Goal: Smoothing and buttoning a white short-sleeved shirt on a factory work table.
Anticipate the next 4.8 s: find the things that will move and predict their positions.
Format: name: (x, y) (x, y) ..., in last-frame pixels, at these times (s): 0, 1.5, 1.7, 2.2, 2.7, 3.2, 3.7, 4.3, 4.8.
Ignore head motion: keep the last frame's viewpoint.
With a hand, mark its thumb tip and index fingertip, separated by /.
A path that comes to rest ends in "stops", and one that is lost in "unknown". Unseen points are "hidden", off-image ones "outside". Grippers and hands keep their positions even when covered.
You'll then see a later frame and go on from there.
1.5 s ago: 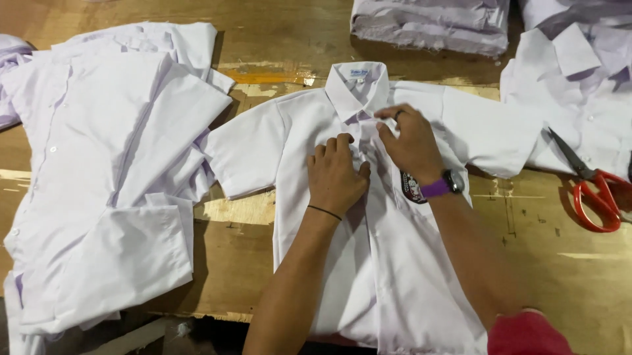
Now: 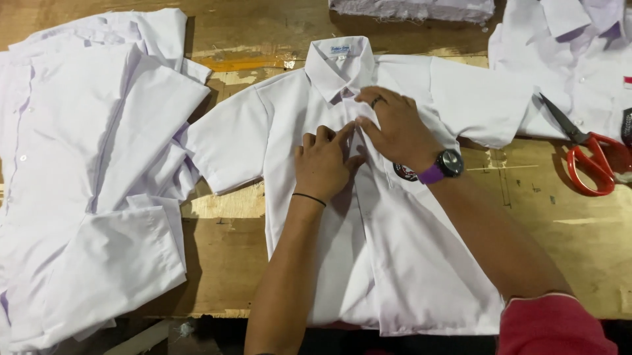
white short-sleeved shirt with badge: (357, 177) (366, 178) (369, 177) (372, 179) (370, 182) stops
left hand: (361, 157)/(351, 124) (344, 174)/(356, 165) (348, 178)/(357, 164) (358, 172)/(361, 162) (360, 170)/(361, 165) (360, 169)/(363, 164) (365, 166)/(360, 164) (360, 167)/(357, 165) (359, 167)/(359, 164)
right hand: (359, 117)/(359, 99) (364, 170)/(371, 168) (376, 163)/(378, 168) (377, 160)/(384, 163) (372, 162)/(376, 162) (377, 164)/(371, 163) (382, 167)/(366, 164) (372, 173)/(365, 163) (368, 172)/(366, 165)

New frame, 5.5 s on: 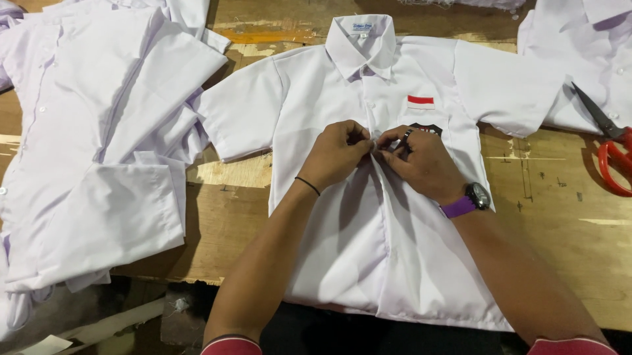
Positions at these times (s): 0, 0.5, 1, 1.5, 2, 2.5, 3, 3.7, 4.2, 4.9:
white short-sleeved shirt with badge: (378, 163) (377, 165) (377, 164) (375, 165) (375, 165) (376, 166) (376, 170) (377, 165) (380, 163) (378, 177)
left hand: (366, 145)/(368, 145) (366, 144)/(368, 144) (367, 145)/(368, 147) (370, 149)/(369, 138) (366, 151)/(368, 137) (374, 165)/(366, 138) (383, 178)/(364, 150) (380, 175)/(364, 153) (393, 190)/(380, 162) (404, 348)/(409, 316)
right hand: (382, 153)/(379, 144) (382, 153)/(380, 144) (381, 154)/(380, 145) (382, 152)/(381, 147) (383, 146)/(378, 147) (380, 147)/(379, 147) (382, 128)/(381, 125) (354, 77)/(368, 70) (389, 121)/(394, 103) (401, 277)/(402, 224)

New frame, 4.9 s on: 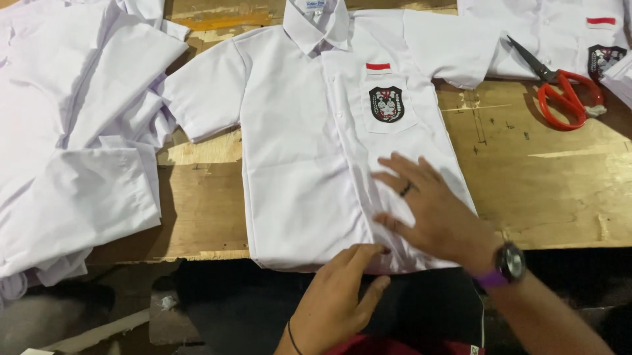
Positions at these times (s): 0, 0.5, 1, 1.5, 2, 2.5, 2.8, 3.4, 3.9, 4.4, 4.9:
left hand: (385, 282)/(386, 253) (358, 289)/(371, 292) (357, 260)/(361, 243) (351, 279)/(362, 270) (354, 283)/(362, 280) (362, 265)/(374, 252) (373, 269)/(376, 257) (375, 261)/(380, 262) (326, 171)/(334, 142) (312, 102)/(295, 77) (312, 105)/(300, 80)
right hand: (375, 220)/(371, 174) (441, 256)/(438, 274) (483, 246)/(473, 227) (444, 262)/(436, 241) (385, 300)/(378, 264) (366, 100)/(363, 81) (318, 80)/(327, 42) (316, 79)/(325, 45) (369, 119)/(361, 88) (369, 119)/(369, 94) (366, 120)/(367, 95)

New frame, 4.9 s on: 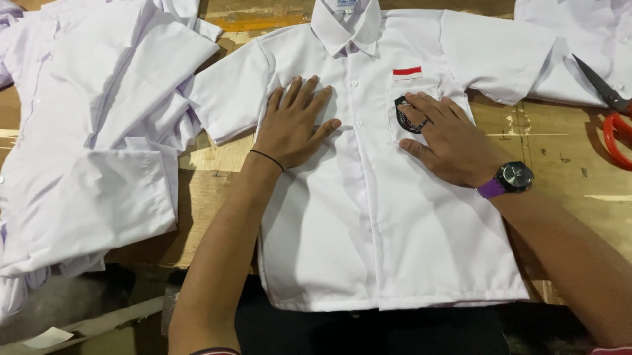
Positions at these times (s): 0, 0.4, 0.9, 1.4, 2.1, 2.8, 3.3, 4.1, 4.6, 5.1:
left hand: (340, 120)/(329, 90) (354, 155)/(364, 124) (360, 159)/(367, 162) (357, 164)/(367, 167) (358, 175)/(369, 173) (360, 170)/(367, 169) (368, 169)/(363, 162) (367, 159)/(365, 159) (358, 146)/(349, 149) (350, 159)/(351, 154)
right hand: (397, 140)/(400, 111) (396, 155)/(389, 131) (386, 179)/(379, 159) (390, 176)/(381, 168) (384, 178)/(382, 174) (387, 175)/(386, 178) (388, 178)/(384, 170) (391, 175)/(382, 169) (387, 176)/(380, 165) (385, 184)/(374, 179)

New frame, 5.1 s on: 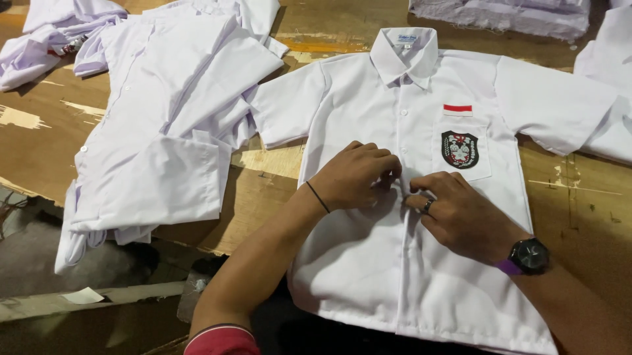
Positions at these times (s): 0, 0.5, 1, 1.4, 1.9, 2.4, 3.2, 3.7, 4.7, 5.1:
left hand: (389, 182)/(392, 177) (393, 201)/(403, 191) (393, 193)/(403, 185) (388, 199)/(409, 178) (388, 199)/(408, 179) (398, 198)/(408, 180) (396, 193)/(409, 178) (388, 200)/(410, 172) (405, 186)/(405, 173) (402, 184)/(401, 173)
right hand: (421, 212)/(410, 205) (419, 203)/(423, 184) (420, 191)/(429, 190) (413, 190)/(426, 197) (415, 189)/(425, 193) (423, 196)/(423, 192) (421, 188)/(426, 198) (414, 191)/(424, 201) (414, 186)/(413, 183) (407, 189)/(412, 183)

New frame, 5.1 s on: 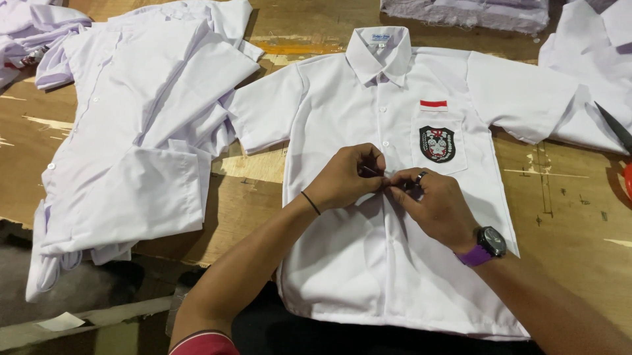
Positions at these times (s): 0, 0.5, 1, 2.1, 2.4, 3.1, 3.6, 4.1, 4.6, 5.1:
left hand: (384, 182)/(382, 171) (385, 181)/(383, 169) (391, 189)/(384, 169) (382, 186)/(386, 167) (385, 187)/(386, 163) (386, 193)/(384, 171) (386, 189)/(386, 173) (387, 185)/(388, 166) (385, 188)/(380, 162) (384, 183)/(384, 153)

